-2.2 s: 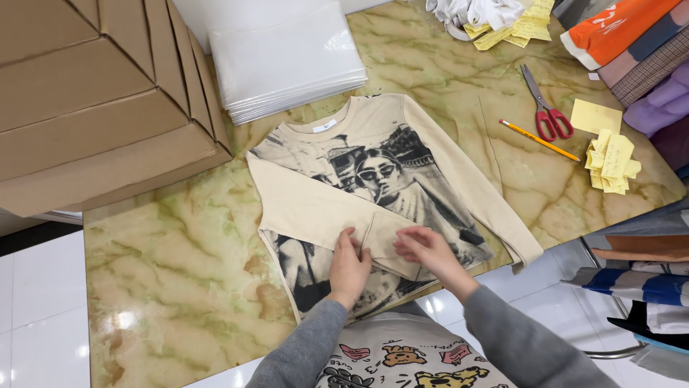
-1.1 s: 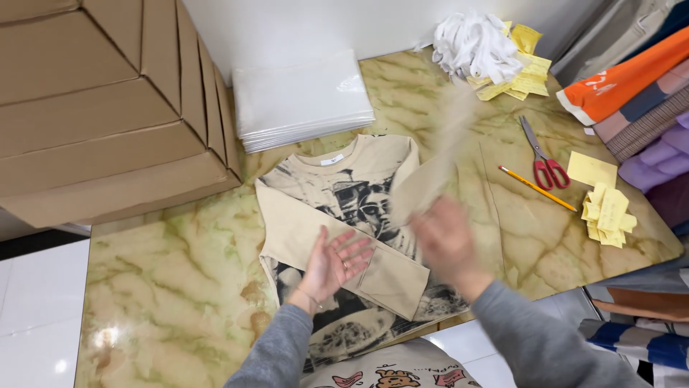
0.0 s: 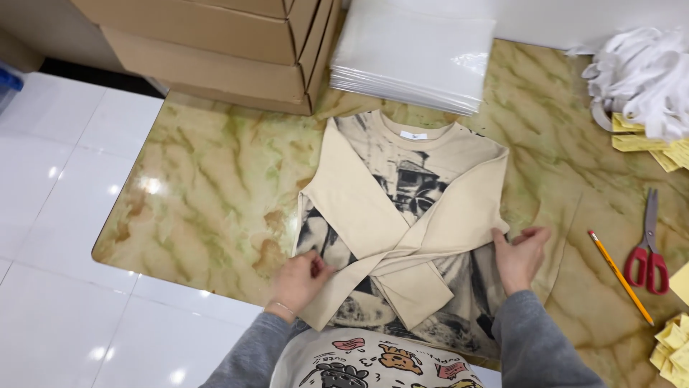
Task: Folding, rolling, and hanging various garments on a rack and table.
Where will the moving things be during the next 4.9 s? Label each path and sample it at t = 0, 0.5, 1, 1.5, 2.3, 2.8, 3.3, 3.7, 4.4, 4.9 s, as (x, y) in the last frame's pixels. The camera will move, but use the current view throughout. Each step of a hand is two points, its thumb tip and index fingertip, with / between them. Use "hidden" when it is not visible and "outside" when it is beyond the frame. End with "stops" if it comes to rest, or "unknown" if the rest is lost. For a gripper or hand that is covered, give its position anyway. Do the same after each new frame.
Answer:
beige printed long-sleeve shirt: (401, 228) (402, 230) (403, 229) (405, 225) (405, 232) (404, 229) (404, 237) (405, 239) (403, 241) (398, 253)
left hand: (331, 270)/(322, 273) (354, 275)/(349, 270) (300, 288)/(299, 294) (303, 298)/(292, 297) (346, 216)/(343, 196) (341, 140)/(327, 132) (325, 151)/(330, 142) (344, 162)/(349, 138) (340, 172)/(336, 170) (324, 197)/(327, 191)
right hand: (495, 230)/(528, 231) (424, 218)/(418, 198) (426, 256)/(432, 219) (380, 308)/(364, 292) (504, 220)/(509, 209) (495, 165)/(501, 162) (516, 181)/(519, 170) (488, 186)/(491, 160) (495, 197)/(497, 192) (504, 227)/(503, 219)

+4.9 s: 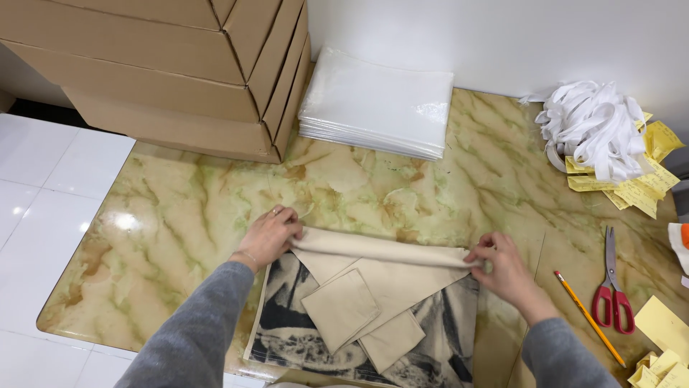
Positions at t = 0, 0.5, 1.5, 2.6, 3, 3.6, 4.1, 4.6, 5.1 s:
beige printed long-sleeve shirt: (368, 302) (368, 309) (368, 314) (369, 326) (365, 339) (366, 309) (376, 317) (384, 305) (434, 303)
left hand: (292, 245)/(294, 239) (297, 255)/(296, 239) (281, 286)/(287, 272) (269, 320)/(281, 303) (291, 339)/(273, 326) (369, 331)/(366, 289) (390, 331)/(382, 285) (295, 337)/(280, 318) (438, 348)/(437, 294)
right hand: (472, 269)/(470, 261) (460, 272)/(461, 253) (456, 308)/(461, 295) (449, 353)/(461, 337) (440, 359)/(453, 337) (453, 327)/(464, 303) (381, 328)/(394, 292) (441, 311)/(451, 283) (396, 330)/(400, 298)

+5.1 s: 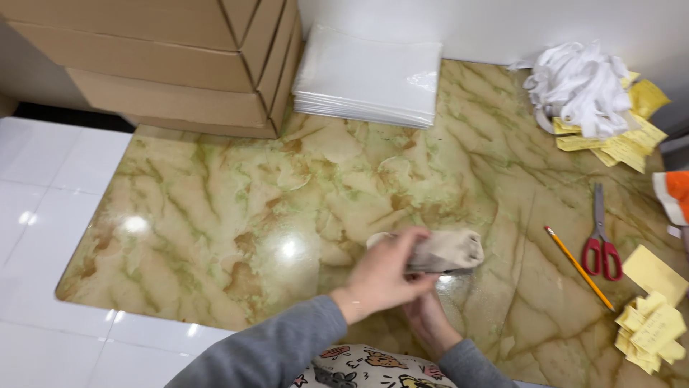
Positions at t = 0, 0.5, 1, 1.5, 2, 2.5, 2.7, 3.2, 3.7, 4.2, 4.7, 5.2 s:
beige printed long-sleeve shirt: (428, 251) (427, 247) (430, 240) (386, 228) (209, 198) (171, 149) (173, 144) (169, 143) (169, 143) (169, 143) (169, 143) hidden
left hand: (432, 282)/(429, 235) (448, 262)/(462, 251) (417, 263)/(432, 240) (350, 233)/(364, 212) (174, 216)/(171, 183) (137, 159)/(127, 130) (146, 152)/(126, 126) (130, 113)/(104, 79) (128, 119)/(83, 90) (191, 171)/(191, 150) (387, 280)/(396, 273) outside
right hand: (395, 284)/(398, 256) (479, 263)/(455, 266) (462, 237)/(490, 236) (417, 232)/(430, 219) (237, 204)/(257, 188) (196, 149)/(226, 145) (196, 145)/(231, 141) (234, 129)/(274, 93) (243, 142)/(285, 116) (350, 244)/(366, 231) outside outside

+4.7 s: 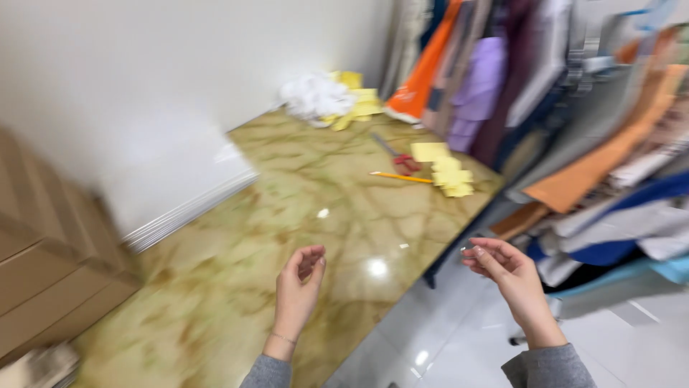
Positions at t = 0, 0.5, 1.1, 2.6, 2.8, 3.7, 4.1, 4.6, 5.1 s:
white T-shirt: hidden outside outside hidden outside outside outside (594, 355) outside
left hand: (322, 260)/(323, 252) (561, 243)/(566, 240) outside unknown
right hand: (478, 251)/(471, 242) outside outside outside outside outside outside (645, 352)/(662, 349) outside

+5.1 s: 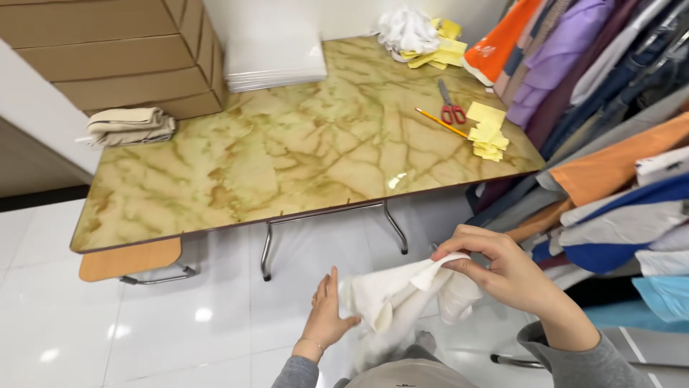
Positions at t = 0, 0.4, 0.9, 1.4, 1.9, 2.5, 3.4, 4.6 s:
white T-shirt: (404, 302) (424, 291) (411, 283) (372, 280) (334, 208) (310, 129) (315, 154) (326, 162)
left hand: (361, 317)/(333, 268) (390, 335)/(366, 281) (368, 294)/(367, 285) (255, 252)/(248, 256) (210, 185)/(192, 203) (229, 90)/(218, 100) (216, 160)/(205, 167) (279, 151)/(271, 144)
right hand: (445, 259)/(433, 261) (435, 228)/(425, 226) (443, 239)/(431, 234) (508, 246)/(490, 238) (459, 145)/(465, 155) (371, 69)/(377, 70) (402, 131)/(413, 130) (408, 127)/(428, 116)

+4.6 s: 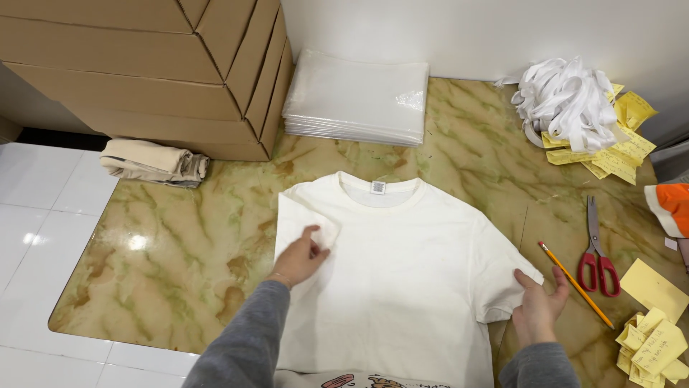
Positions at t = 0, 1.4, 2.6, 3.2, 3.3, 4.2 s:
white T-shirt: (382, 286) (372, 282) (374, 305) (373, 318) (373, 321) (371, 337)
left hand: (324, 250)/(317, 229) (278, 206)/(286, 199) (286, 259)/(286, 242) (286, 285)/(275, 286) (284, 281)/(273, 283) (277, 317)/(278, 290)
right hand: (517, 272)/(555, 267) (470, 223)/(471, 215) (461, 265)/(466, 242) (462, 306)/(473, 298) (461, 300)/(470, 289) (457, 333)/(461, 309)

